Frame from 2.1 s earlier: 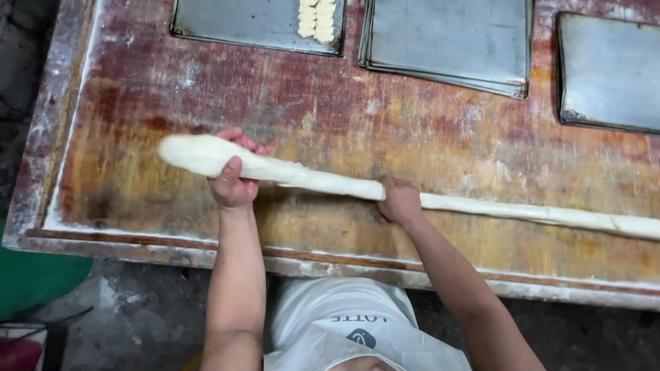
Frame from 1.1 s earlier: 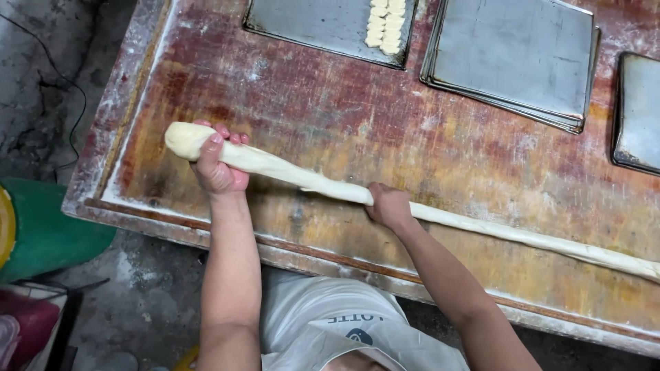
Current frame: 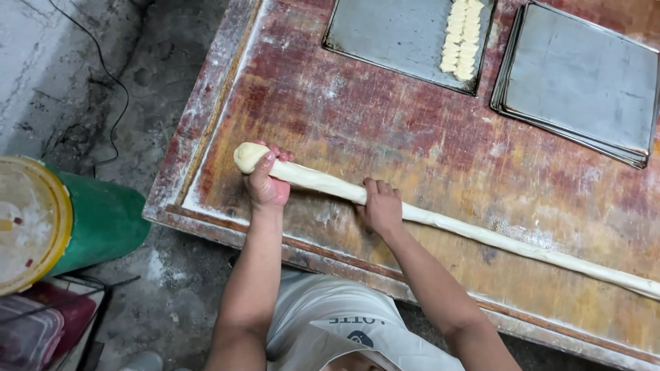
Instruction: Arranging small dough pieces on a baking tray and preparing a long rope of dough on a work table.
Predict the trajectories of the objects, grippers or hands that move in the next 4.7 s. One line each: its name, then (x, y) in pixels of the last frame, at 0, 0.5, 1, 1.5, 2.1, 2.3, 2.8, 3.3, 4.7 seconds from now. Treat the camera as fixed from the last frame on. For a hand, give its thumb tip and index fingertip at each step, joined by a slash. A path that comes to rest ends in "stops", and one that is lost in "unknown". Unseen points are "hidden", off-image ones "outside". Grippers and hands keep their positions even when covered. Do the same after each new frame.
long rope of dough: (423, 216) (382, 199) (382, 202) (368, 203) (346, 193) (351, 196) (368, 201) (412, 212) (555, 251)
left hand: (273, 155)/(260, 142) (255, 141)/(242, 122) (250, 141)/(237, 120) (226, 143)/(207, 123) (216, 138)/(198, 115) (217, 142)/(204, 124) (227, 161)/(223, 146) (238, 160)/(239, 151) (542, 257)/(533, 226)
right hand: (359, 202)/(364, 186) (294, 181)/(300, 162) (284, 180)/(290, 166) (266, 181)/(272, 167) (242, 172)/(252, 152) (234, 173)/(246, 152) (236, 187)/(243, 163) (307, 199)/(312, 179) (556, 272)/(570, 248)

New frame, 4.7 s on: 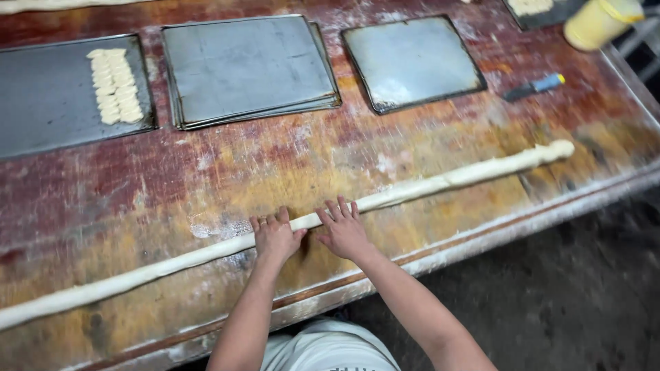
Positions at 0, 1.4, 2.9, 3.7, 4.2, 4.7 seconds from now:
long rope of dough: (309, 221) (392, 203) (396, 204) (424, 204) (426, 198) (436, 197)
left hand: (303, 232)/(283, 209) (449, 183)/(449, 192) (403, 191)/(399, 193) (386, 203)/(385, 204) (462, 181)/(453, 178) (470, 182)/(463, 179)
right hand: (317, 239)/(318, 211) (463, 195)/(453, 184) (474, 203)/(451, 187) (513, 192)/(503, 186) (494, 195)/(478, 186) (517, 193)/(491, 184)

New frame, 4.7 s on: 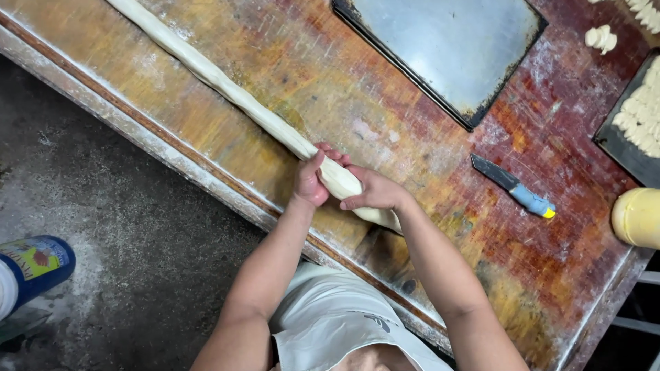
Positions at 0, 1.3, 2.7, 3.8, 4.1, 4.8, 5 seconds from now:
long rope of dough: (268, 121) (327, 174) (384, 215) (412, 240) (414, 247) (447, 264) (448, 269)
left hand: (318, 150)/(324, 147) (363, 188)/(366, 185) (415, 225)/(409, 218) (442, 248)/(432, 244) (453, 260)/(445, 257) (483, 276)/(474, 274) (485, 282)/(477, 277)
right hand: (338, 208)/(339, 181) (407, 256)/(410, 244) (453, 308)/(447, 273) (492, 336)/(480, 311) (494, 330)/(483, 305) (509, 338)/(499, 306) (513, 342)/(502, 312)

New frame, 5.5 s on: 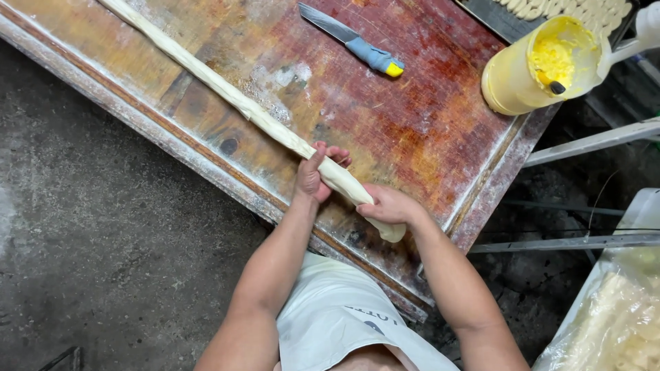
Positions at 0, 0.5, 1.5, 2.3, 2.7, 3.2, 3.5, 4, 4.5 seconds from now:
long rope of dough: (261, 117) (281, 137) (313, 160) (312, 157) (312, 156) (315, 161) (314, 160) (275, 131) (226, 94)
left hand: (322, 145)/(321, 142) (346, 165)/(338, 160) (362, 179)/(357, 179) (398, 196)/(388, 192) (399, 198)/(391, 199) (405, 211)/(396, 206) (382, 231)/(379, 230) (325, 194)/(336, 167) (317, 178)/(326, 172)
right hand: (355, 212)/(358, 201) (363, 229)/(365, 210) (400, 255)/(402, 232) (407, 251)/(411, 229) (417, 260)/(419, 243) (419, 258)/(421, 244) (411, 254)/(418, 237) (377, 233)/(383, 214) (317, 178)/(319, 200)

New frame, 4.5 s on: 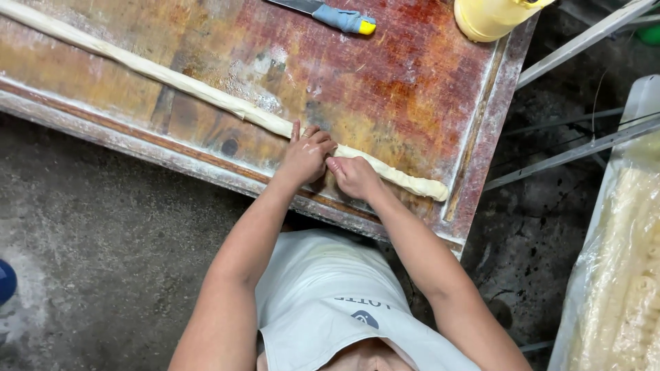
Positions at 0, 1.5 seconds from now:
long rope of dough: (222, 100) (286, 127)
left hand: (328, 158)/(335, 150) (396, 185)/(400, 167)
right hand: (332, 156)/(338, 177) (415, 191)/(429, 174)

